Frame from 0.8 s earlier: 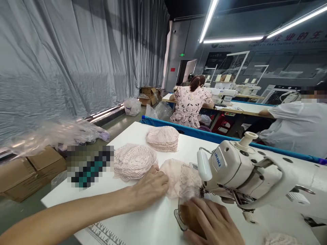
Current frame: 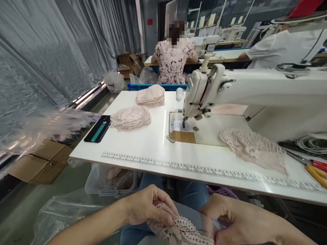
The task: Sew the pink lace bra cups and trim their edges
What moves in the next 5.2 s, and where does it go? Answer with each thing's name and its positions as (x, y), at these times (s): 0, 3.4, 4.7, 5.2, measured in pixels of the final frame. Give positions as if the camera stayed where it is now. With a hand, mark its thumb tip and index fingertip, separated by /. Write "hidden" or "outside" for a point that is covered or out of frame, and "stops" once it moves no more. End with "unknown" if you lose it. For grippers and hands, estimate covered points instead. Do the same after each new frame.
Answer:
pink lace bra cup with mesh lining: (180, 229) (193, 227) (196, 221) (189, 205)
left hand: (174, 222)/(175, 215) (197, 231)/(194, 227) (192, 211)/(195, 215) (196, 219)/(198, 213)
right hand: outside (192, 226)/(200, 240) (203, 224)/(200, 224) (199, 220)/(198, 221)

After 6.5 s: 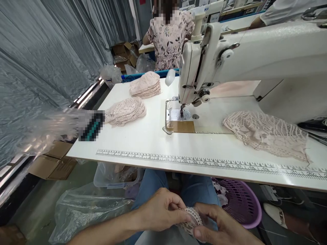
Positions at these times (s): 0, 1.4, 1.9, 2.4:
pink lace bra cup with mesh lining: (192, 220) (193, 224) (184, 212) (150, 167)
left hand: (194, 219)/(187, 221) (191, 221)/(181, 216) (186, 216)/(181, 210) (171, 150)/(166, 148)
right hand: (193, 228)/(199, 230) outside/(206, 235) (182, 209)/(198, 217) unknown

